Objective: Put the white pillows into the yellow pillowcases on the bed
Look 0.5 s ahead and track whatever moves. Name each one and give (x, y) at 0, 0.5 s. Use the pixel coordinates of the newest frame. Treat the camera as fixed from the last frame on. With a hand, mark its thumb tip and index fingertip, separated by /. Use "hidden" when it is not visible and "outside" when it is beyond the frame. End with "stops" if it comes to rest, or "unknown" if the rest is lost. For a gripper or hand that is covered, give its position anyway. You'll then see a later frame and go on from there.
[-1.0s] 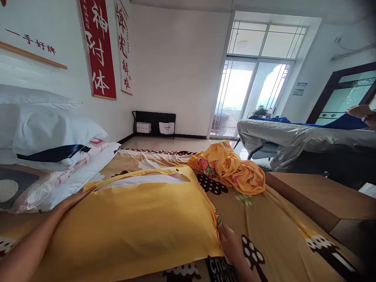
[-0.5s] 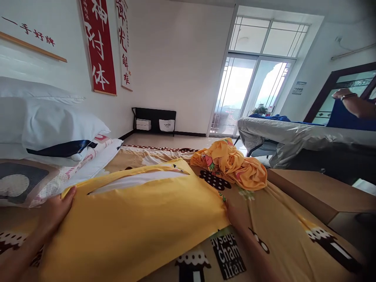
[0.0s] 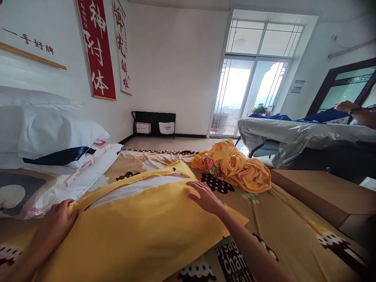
yellow pillowcase: (135, 223) (154, 217)
white pillow: (134, 189) (151, 183)
left hand: (78, 204)/(76, 203) (151, 199)/(147, 195)
right hand: (189, 194)/(186, 185) (179, 192)/(179, 192)

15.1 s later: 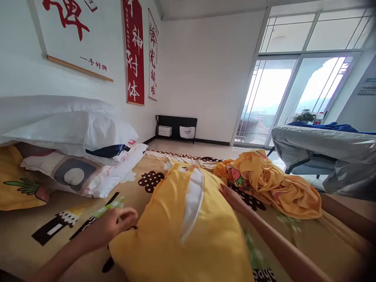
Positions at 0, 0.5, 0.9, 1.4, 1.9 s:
yellow pillowcase: (185, 227) (191, 231) (180, 228) (182, 232) (183, 241)
white pillow: (193, 202) (193, 201) (186, 196) (182, 200) (181, 196)
right hand: (219, 189)/(219, 186) (220, 204)/(215, 200) unknown

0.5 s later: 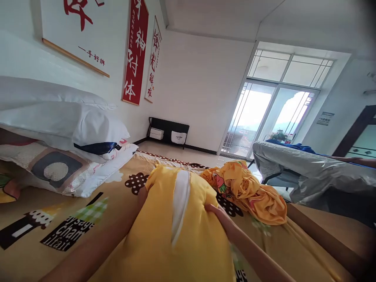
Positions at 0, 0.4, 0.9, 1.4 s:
yellow pillowcase: (176, 231) (166, 227) (167, 232) (168, 240)
white pillow: (180, 202) (175, 196) (170, 201) (170, 197)

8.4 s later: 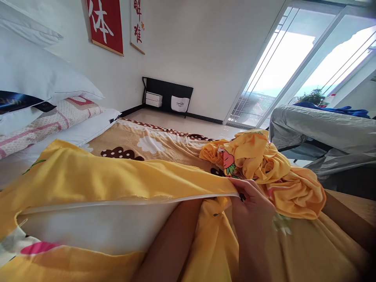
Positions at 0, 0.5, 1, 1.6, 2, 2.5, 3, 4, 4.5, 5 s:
yellow pillowcase: (120, 196) (122, 193) (122, 220) (118, 215) (118, 229) outside outside hidden (68, 233) (37, 226)
white pillow: hidden hidden hidden (60, 249) outside hidden hidden hidden hidden hidden
right hand: (229, 187)/(225, 182) (228, 185)/(224, 182) (232, 189)/(229, 188) (247, 179)/(240, 179) unknown

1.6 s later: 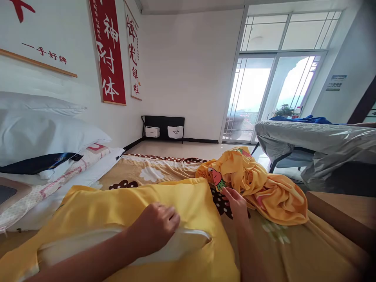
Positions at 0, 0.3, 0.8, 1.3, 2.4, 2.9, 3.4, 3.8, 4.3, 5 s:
yellow pillowcase: (129, 223) (130, 231) (136, 269) (135, 265) (111, 221) (110, 220) (92, 222) (88, 241) (59, 267) (61, 281)
white pillow: (97, 244) (69, 279) outside outside hidden outside outside outside (89, 234) (101, 252)
left hand: (170, 214)/(170, 221) (171, 265)/(166, 281) (144, 239)/(135, 229) (127, 180)/(124, 190) unknown

